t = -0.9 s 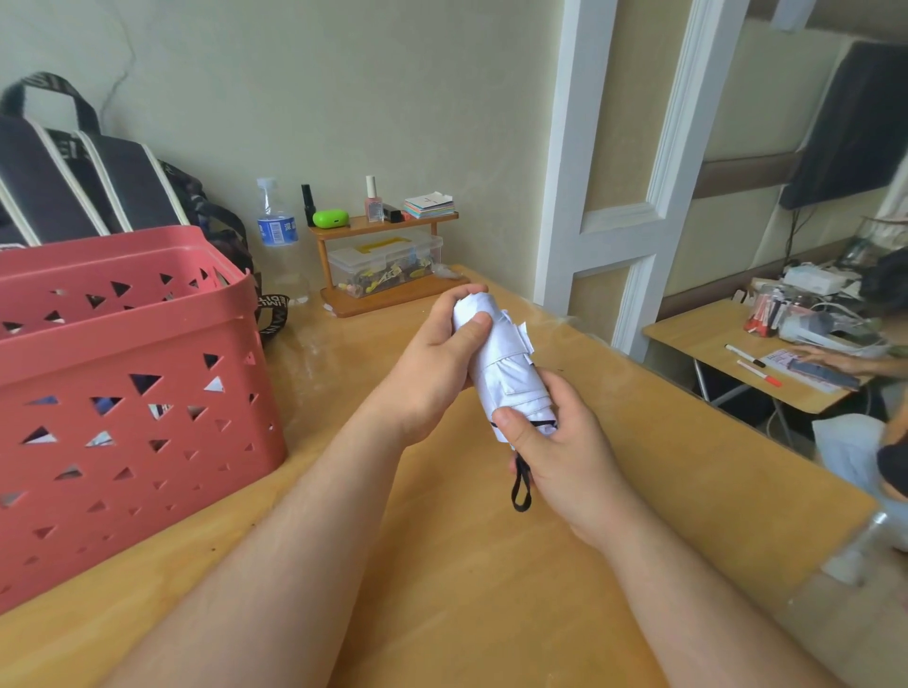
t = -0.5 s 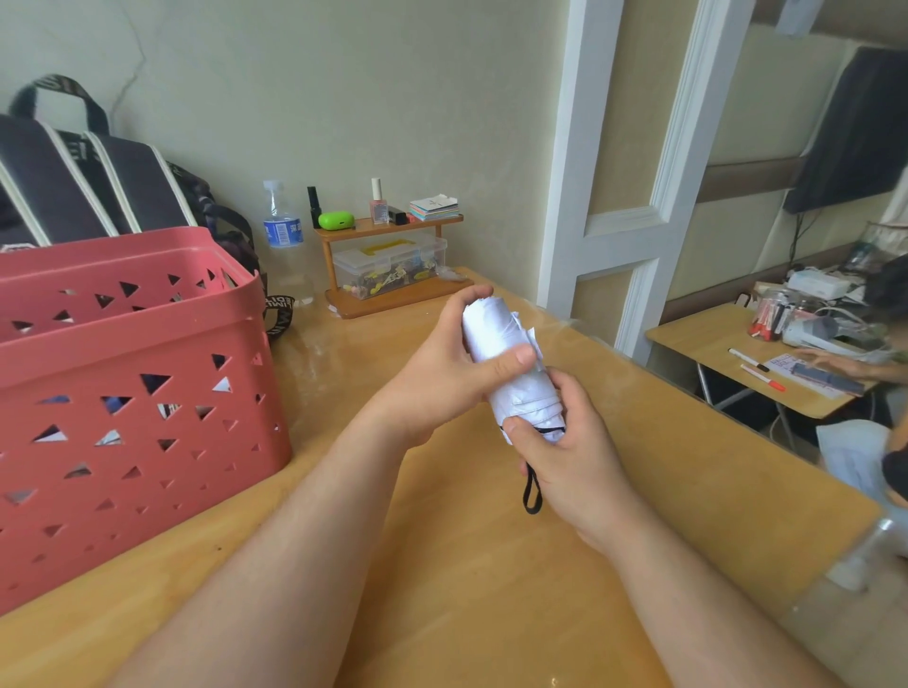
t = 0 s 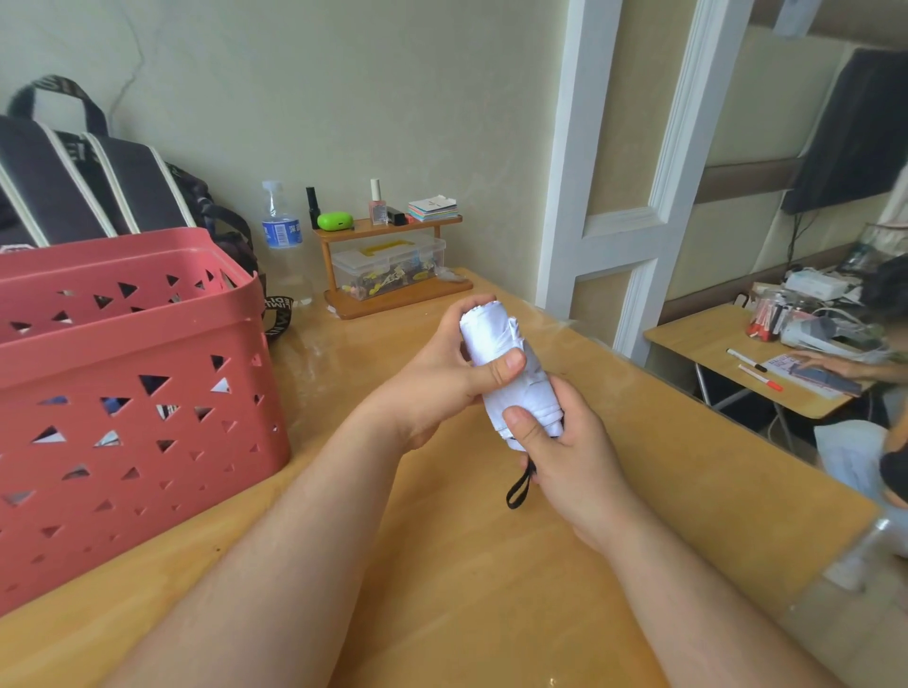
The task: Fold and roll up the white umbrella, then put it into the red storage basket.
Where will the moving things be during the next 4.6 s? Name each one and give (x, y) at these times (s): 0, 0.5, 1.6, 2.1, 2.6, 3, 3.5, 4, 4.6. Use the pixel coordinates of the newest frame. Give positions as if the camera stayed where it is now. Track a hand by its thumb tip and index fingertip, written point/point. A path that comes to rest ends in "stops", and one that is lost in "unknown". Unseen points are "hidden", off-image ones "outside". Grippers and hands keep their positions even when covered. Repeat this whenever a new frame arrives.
white folded umbrella: (511, 374) (512, 377) outside outside outside hidden hidden hidden outside
red perforated storage basket: (125, 397) (125, 397) (125, 397) (125, 397) (125, 397) (125, 397) (73, 415) (68, 420) (94, 431)
left hand: (523, 356)/(500, 303) (527, 353)/(503, 306) outside outside outside outside outside outside outside
right hand: (511, 409)/(509, 387) (518, 398)/(515, 395) outside (43, 355)/(46, 317) (102, 413)/(123, 364) (18, 281)/(77, 301) (143, 296)/(166, 333) (136, 270)/(194, 297) (256, 297)/(269, 307)

